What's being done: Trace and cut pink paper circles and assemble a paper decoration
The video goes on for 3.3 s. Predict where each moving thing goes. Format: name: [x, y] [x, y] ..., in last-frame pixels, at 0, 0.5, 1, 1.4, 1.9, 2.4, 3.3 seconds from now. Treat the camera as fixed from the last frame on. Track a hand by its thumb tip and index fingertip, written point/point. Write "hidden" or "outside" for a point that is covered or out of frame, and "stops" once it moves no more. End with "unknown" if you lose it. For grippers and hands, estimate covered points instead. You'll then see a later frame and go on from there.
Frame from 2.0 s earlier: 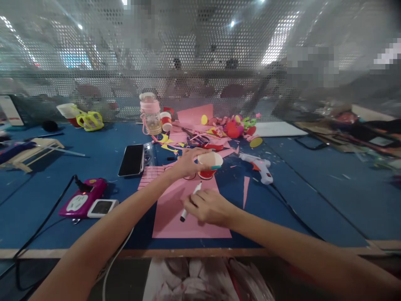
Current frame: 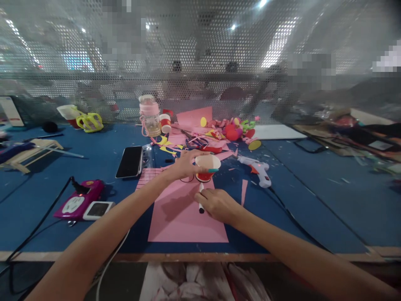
red and white paper cup: [206, 166] [178, 144] [160, 144] stops
white marker: [201, 198] [216, 174] [213, 168] [217, 170] [224, 169] stops
left hand: [208, 171]/[210, 154] [182, 143]/[175, 132] [166, 145]/[155, 133] [165, 152]/[155, 134] [187, 171]/[176, 150] [201, 204]/[189, 164] [189, 186]/[173, 160]
right hand: [201, 199]/[195, 198] [217, 177]/[211, 173] [227, 172]/[214, 161] [214, 174]/[211, 170] [253, 168]/[265, 161] [247, 161]/[265, 158] [207, 180]/[213, 162]

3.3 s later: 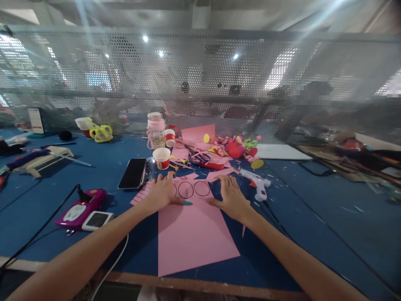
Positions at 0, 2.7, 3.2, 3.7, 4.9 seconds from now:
large pink paper sheet: [191, 224] [178, 159] [202, 184] hidden [166, 138]
blue-handled scissors: [198, 156] hidden hidden hidden [232, 179]
left hand: [189, 202]/[175, 175] [166, 165]/[168, 167] [180, 173]/[177, 177] unknown
right hand: [206, 197]/[214, 179] [205, 142]/[203, 141] [221, 165]/[220, 166] unknown

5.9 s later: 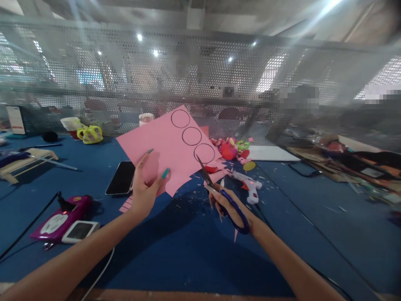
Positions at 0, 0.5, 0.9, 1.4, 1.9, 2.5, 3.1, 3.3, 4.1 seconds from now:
large pink paper sheet: [168, 149] [170, 152] [169, 151] [169, 152] [176, 153] [178, 157] [181, 161] [182, 162] [184, 168]
left hand: [166, 175]/[151, 155] [166, 175]/[151, 155] [166, 174]/[151, 155] [166, 175]/[152, 155] [169, 179]/[156, 158] [171, 183]/[160, 161] [176, 187]/[165, 165] [176, 188]/[165, 165] [180, 194]/[171, 171]

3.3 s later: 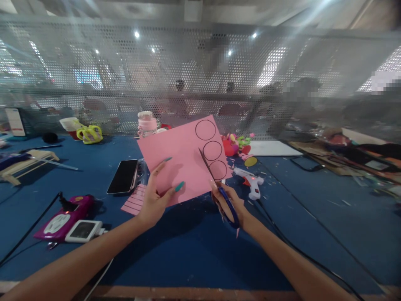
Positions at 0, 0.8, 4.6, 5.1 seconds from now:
large pink paper sheet: [182, 159] [184, 165] [183, 146] [197, 152]
blue-handled scissors: [220, 188] [221, 188] [230, 180] [230, 182]
left hand: [177, 186]/[165, 163] [181, 192]/[171, 168] [187, 149]/[179, 136] [219, 169]/[202, 147]
right hand: [207, 188]/[214, 194] [209, 185]/[211, 191] [225, 169]/[225, 184] [226, 171]/[226, 186]

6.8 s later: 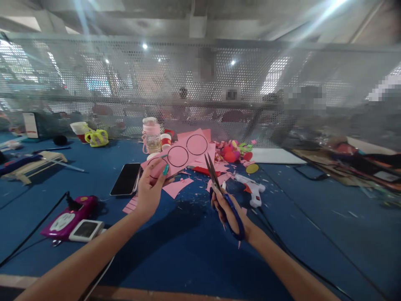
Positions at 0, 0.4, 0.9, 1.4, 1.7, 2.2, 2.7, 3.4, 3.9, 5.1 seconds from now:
blue-handled scissors: [221, 193] [218, 196] [218, 197] [218, 197] [218, 197] [217, 197] [217, 198] [217, 196] [217, 196] [240, 184]
pink paper strip with traced circles: [178, 156] [184, 161] [188, 164] [188, 164] [187, 164] [187, 164] [188, 165] [191, 169] [192, 171] [179, 182]
left hand: [167, 172]/[161, 158] [173, 177]/[167, 162] [176, 179]/[171, 165] [175, 180]/[170, 165] [175, 180]/[170, 165] [176, 179]/[170, 165] [176, 179]/[171, 164] [180, 182]/[175, 168] [181, 183]/[176, 170] [176, 183]/[169, 168]
right hand: [214, 191]/[214, 201] [209, 198]/[207, 201] [209, 198]/[208, 202] [210, 195]/[209, 203] [210, 195]/[210, 202] [208, 195]/[210, 202] [208, 195]/[209, 202] [208, 195]/[206, 199] [209, 194]/[207, 199] [228, 184]/[237, 191]

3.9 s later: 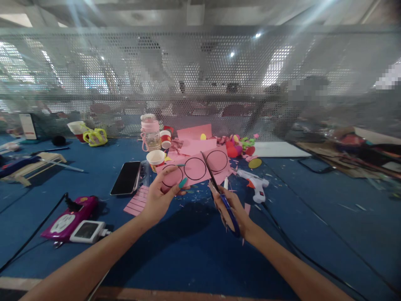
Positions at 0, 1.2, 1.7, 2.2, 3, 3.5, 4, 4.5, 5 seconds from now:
blue-handled scissors: [219, 193] [243, 181] [229, 206] [239, 186] [247, 173] [227, 181] [222, 180] [215, 187] [212, 193]
pink paper strip with traced circles: [193, 169] [180, 180] [180, 181] [188, 184] stops
small pink paper piece with one circle: hidden [246, 214] [246, 214] [246, 214] [246, 218] [192, 180] [189, 175] [179, 171] [181, 171]
left hand: [182, 182]/[176, 168] [177, 181]/[169, 166] [175, 181]/[169, 170] [175, 185]/[174, 174] [250, 223]/[242, 218] [189, 189]/[197, 177] [191, 184]/[181, 165] [180, 175]/[170, 162] [182, 178]/[176, 167]
right hand: [211, 192]/[210, 197] [230, 181]/[240, 188] [238, 214]/[238, 206] [234, 188]/[239, 191] [240, 173]/[245, 180] [203, 191]/[215, 191] [201, 187]/[212, 189] [202, 184]/[206, 194] [198, 191]/[206, 200]

